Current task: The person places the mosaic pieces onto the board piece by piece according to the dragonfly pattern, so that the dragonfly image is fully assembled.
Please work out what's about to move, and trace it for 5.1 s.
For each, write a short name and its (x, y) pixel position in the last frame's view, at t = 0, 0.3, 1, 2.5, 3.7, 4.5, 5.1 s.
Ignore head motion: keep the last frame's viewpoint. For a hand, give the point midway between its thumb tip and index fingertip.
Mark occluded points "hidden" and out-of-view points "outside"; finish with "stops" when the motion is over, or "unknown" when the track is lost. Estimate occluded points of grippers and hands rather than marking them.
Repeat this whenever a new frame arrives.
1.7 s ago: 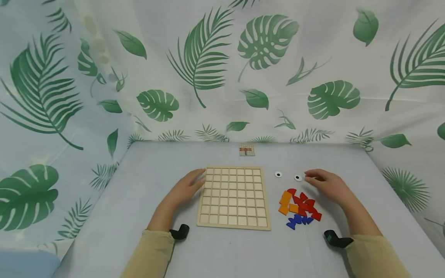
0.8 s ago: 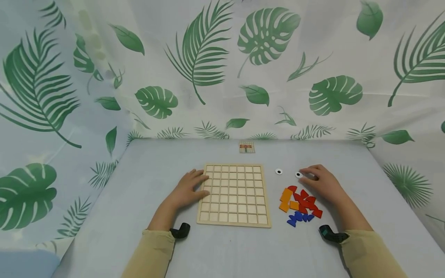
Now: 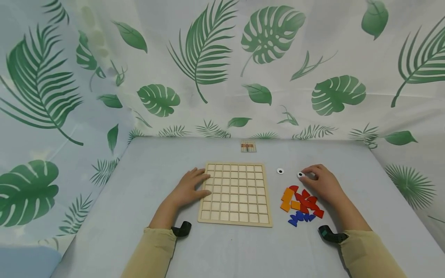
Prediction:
white eye tile: (300, 175) (300, 172) (267, 162) (226, 172) stops
right hand: (307, 176) (306, 174) (274, 163) (233, 172) (235, 169) (282, 161) (287, 170)

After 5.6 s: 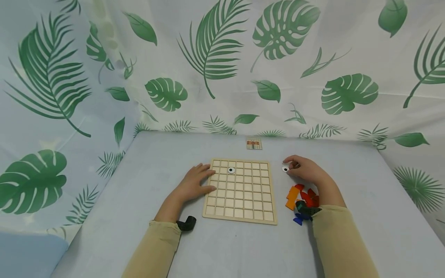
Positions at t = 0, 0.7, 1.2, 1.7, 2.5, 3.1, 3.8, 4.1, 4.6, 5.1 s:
white eye tile: (286, 169) (285, 169) (285, 169) (284, 168) (273, 166) (252, 165) (240, 169) stops
right hand: (292, 168) (291, 170) (291, 170) (291, 170) (280, 167) (258, 167) (247, 170) stops

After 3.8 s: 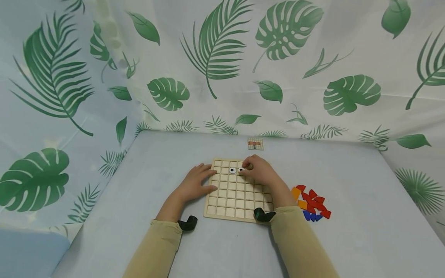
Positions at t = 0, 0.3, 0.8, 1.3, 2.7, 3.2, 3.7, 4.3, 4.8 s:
right hand: (249, 170) (248, 171) (250, 170) (250, 171) (317, 180) (327, 195) (326, 199) stops

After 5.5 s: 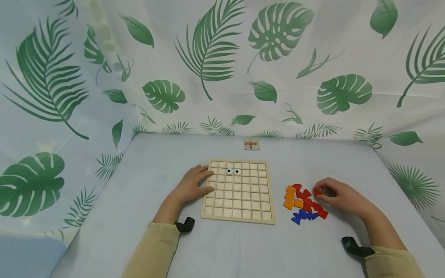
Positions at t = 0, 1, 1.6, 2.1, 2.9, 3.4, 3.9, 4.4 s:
red quarter-circle tile: (317, 192) (278, 170) (253, 170) (240, 175) (237, 179) stops
right hand: (322, 193) (283, 172) (258, 172) (245, 177) (243, 177) (250, 174) (291, 172) (315, 182)

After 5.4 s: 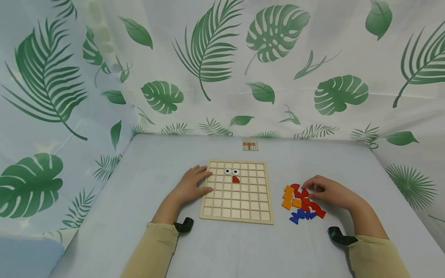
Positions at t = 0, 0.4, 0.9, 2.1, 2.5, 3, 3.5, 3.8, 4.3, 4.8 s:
red quarter-circle tile: (305, 193) (306, 192) (306, 190) (268, 174) (245, 173) (230, 177) stops
right hand: (311, 192) (311, 193) (312, 191) (276, 175) (253, 174) (237, 178) stops

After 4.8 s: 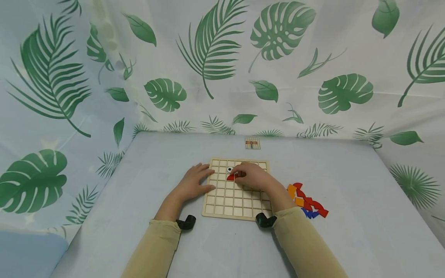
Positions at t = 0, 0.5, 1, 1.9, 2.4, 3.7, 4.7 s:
red quarter-circle tile: (323, 212) (323, 212) (323, 212) (323, 212) (319, 206) (319, 201) (321, 201)
right hand: (240, 176) (262, 170) (306, 177) (328, 205) (325, 203) stops

